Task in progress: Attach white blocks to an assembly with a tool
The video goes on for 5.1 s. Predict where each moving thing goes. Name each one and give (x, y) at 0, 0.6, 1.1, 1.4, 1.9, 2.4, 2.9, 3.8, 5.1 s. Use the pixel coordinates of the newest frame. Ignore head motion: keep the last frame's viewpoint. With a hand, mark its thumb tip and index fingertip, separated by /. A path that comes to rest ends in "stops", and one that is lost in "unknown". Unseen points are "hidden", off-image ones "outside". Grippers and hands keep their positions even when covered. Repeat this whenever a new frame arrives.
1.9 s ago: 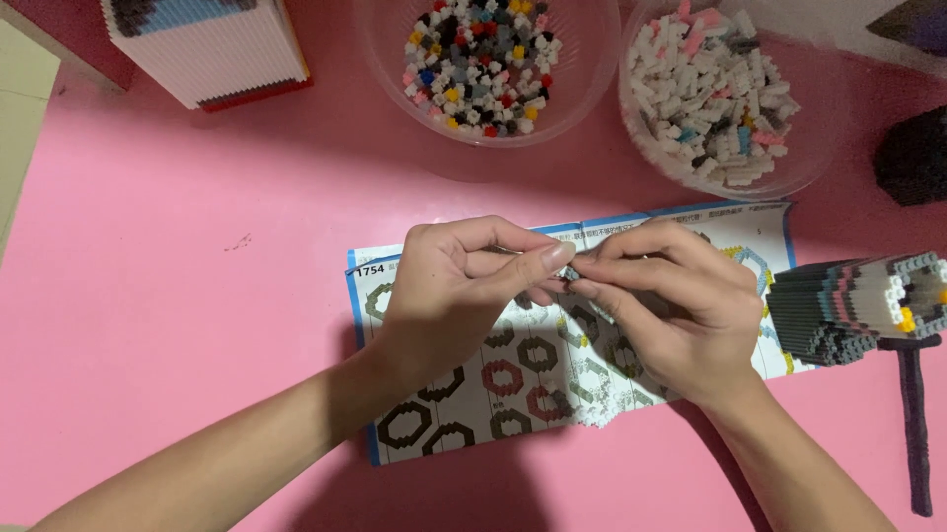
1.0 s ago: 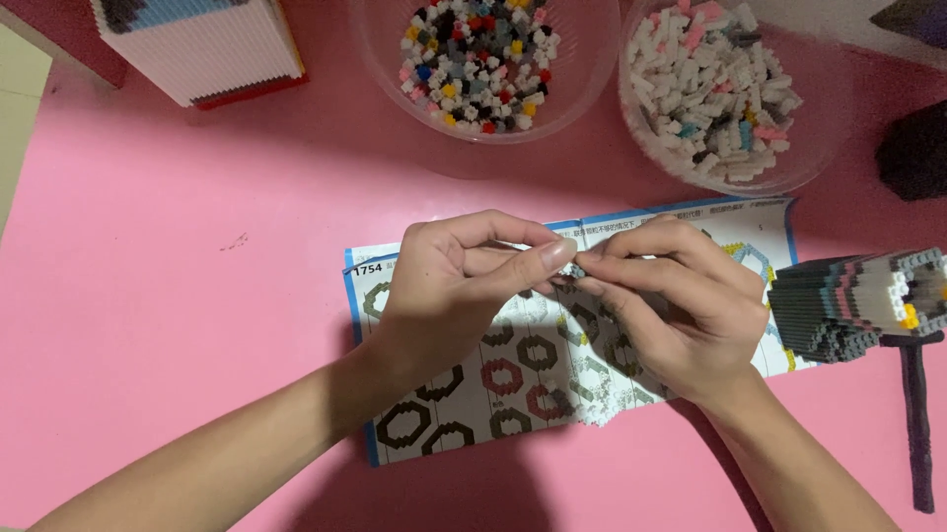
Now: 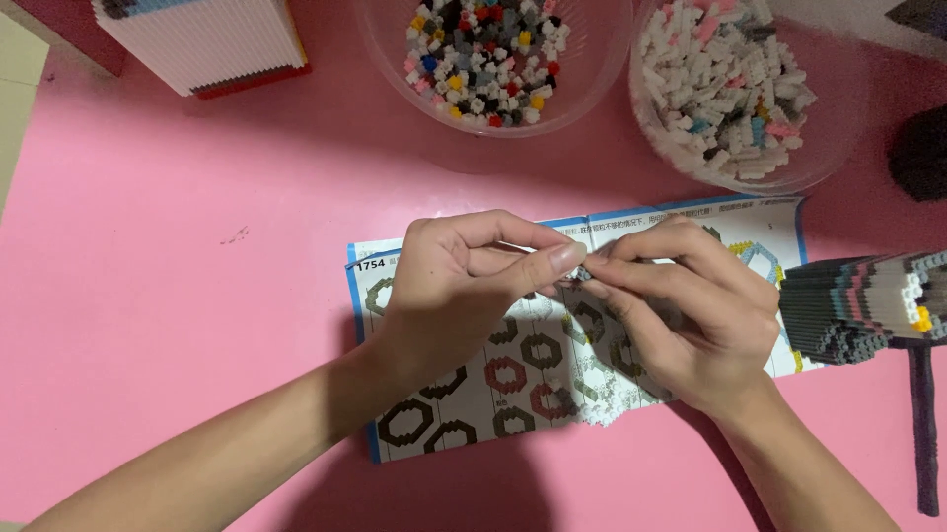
short gray block strip with white end: (580, 273) (586, 274) (583, 274) (578, 274) (569, 268) (593, 264) (578, 245) (551, 211) (550, 222)
left hand: (573, 257)/(571, 256) (577, 258)/(578, 253) (574, 261)/(576, 249) (569, 256)/(573, 244) (565, 250)/(570, 243) (580, 255)/(590, 253) (586, 276)/(597, 259) (536, 207)/(538, 212) (536, 214)/(530, 208)
right hand: (587, 280)/(594, 263) (595, 274)/(603, 262) (588, 278)/(599, 265) (586, 276)/(594, 265) (590, 275)/(582, 258) (593, 270)/(608, 256) (592, 279)/(601, 264) (687, 144)/(694, 162) (542, 37)/(546, 29)

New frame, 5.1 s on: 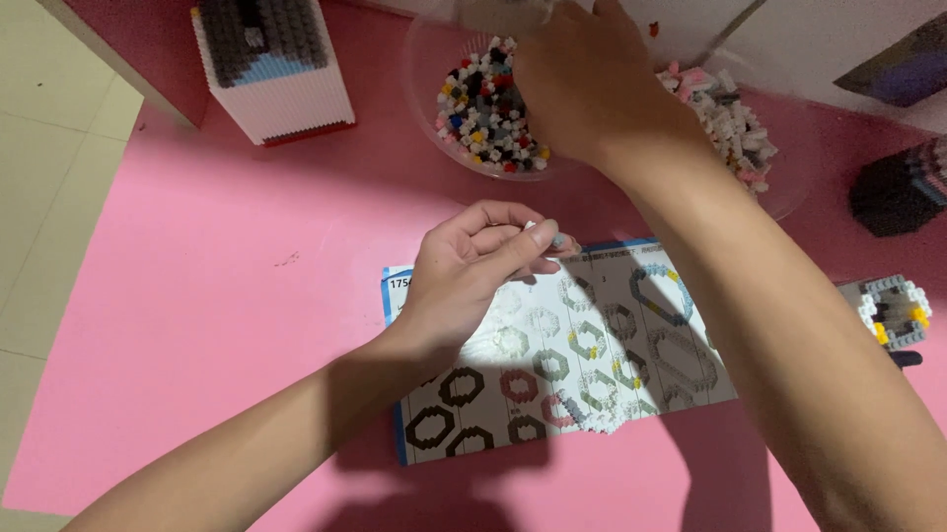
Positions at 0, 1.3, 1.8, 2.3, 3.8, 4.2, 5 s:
short gray block strip with white end: (558, 239) (578, 261) (580, 259) (582, 264) (575, 264) (577, 263) (591, 273)
small white block: hidden (590, 265) (591, 265) (590, 269) (579, 269) (582, 267) (609, 275)
left hand: (547, 232)/(541, 229) (569, 254)/(562, 258) (571, 253)/(562, 259) (574, 257)/(562, 260) (570, 257)/(550, 271) (573, 261)/(558, 263) (587, 284)/(592, 263)
right hand: (548, 95)/(550, 89) (594, 274)/(597, 264) (595, 273)/(602, 264) (590, 273)/(602, 268) (582, 276)/(590, 268) (583, 269)/(593, 266) (596, 279)/(612, 268)

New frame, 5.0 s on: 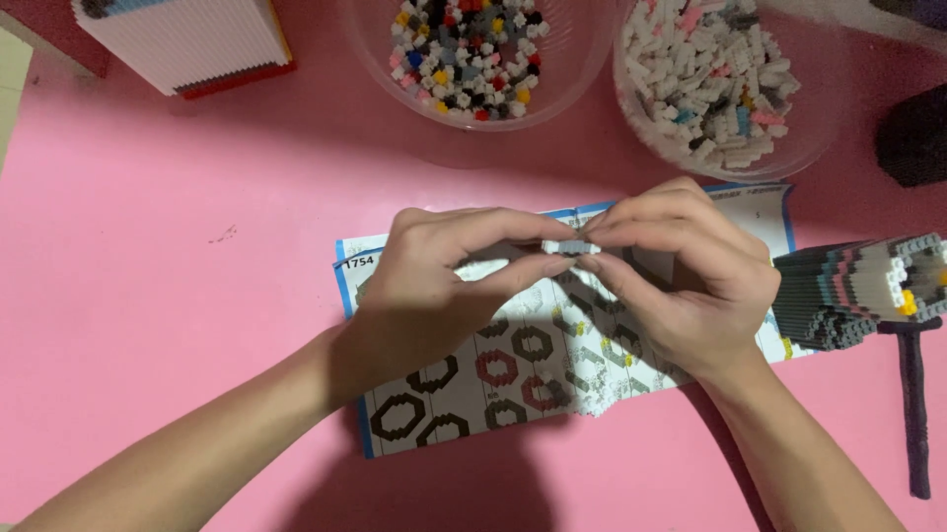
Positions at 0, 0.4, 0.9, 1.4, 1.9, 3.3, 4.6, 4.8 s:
short gray block strip with white end: (571, 247) (567, 258) (563, 253) (581, 296) (597, 333) (584, 337) stops
white and gray zigzag block assembly: (592, 398) (592, 398) (592, 398) (599, 399) hidden (547, 355) stops
left hand: (565, 262)/(572, 235) (557, 265)/(556, 253) (557, 265)/(552, 250) (590, 437)/(544, 398) (498, 338)/(536, 344) (541, 410)/(554, 381) (539, 401)/(554, 379) (540, 401)/(552, 380)
right hand: (578, 252)/(596, 239) (573, 262)/(584, 255) (569, 268)/(577, 242) (629, 300)/(616, 262) (587, 372)/(586, 301) (586, 372)/(585, 313) (583, 370)/(580, 319) (592, 364)/(589, 315)

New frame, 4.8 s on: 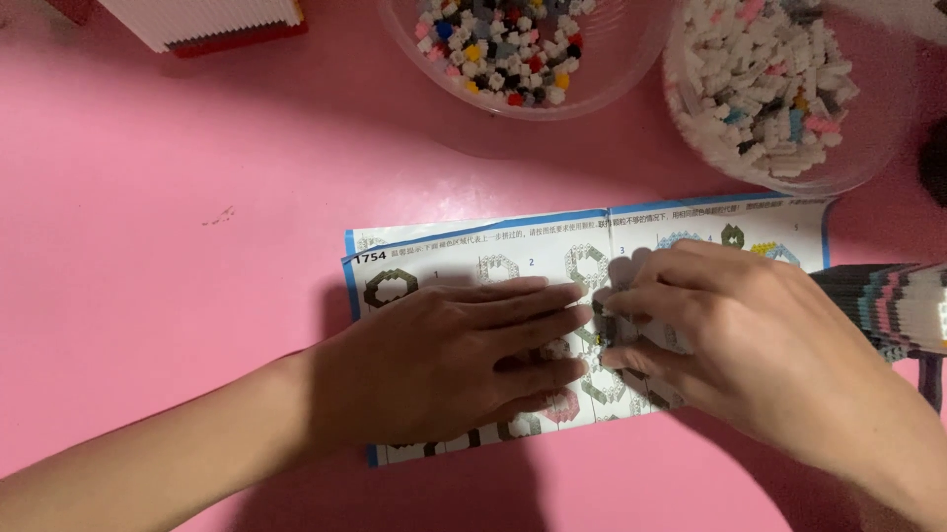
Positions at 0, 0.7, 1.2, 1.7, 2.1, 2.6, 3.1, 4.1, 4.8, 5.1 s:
short gray block strip with white end: (607, 330) (607, 333) (607, 336) (615, 333) (587, 177) (586, 199) (561, 179) (557, 186) (554, 190) (552, 198)
white and gray zigzag block assembly: (565, 347) (570, 348) (586, 339) (595, 347) (599, 225) (601, 244) (591, 228) (587, 232) (585, 233) (580, 238)
left hand: (562, 395)/(574, 374) (567, 403)/(578, 375) (566, 381)/(583, 342) (580, 351)/(564, 355) (569, 245)/(558, 246) (561, 274)/(562, 260) (550, 266)/(546, 249) (543, 270)/(543, 254) (536, 275)/(541, 254) (531, 282)/(542, 261)
right hand: (612, 358)/(611, 306) (605, 360)/(632, 307) (599, 394)/(615, 316) (601, 370)/(621, 304) (629, 254)/(625, 230) (641, 228)/(626, 225) (587, 369)/(569, 311) (569, 360)/(571, 260) stops

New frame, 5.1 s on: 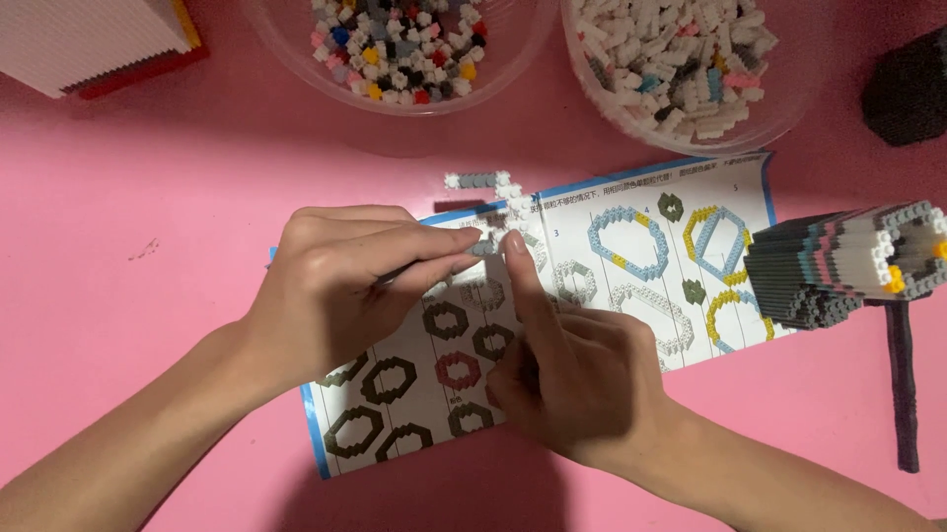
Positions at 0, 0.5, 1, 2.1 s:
short gray block strip with white end: (475, 180) (482, 194) stops

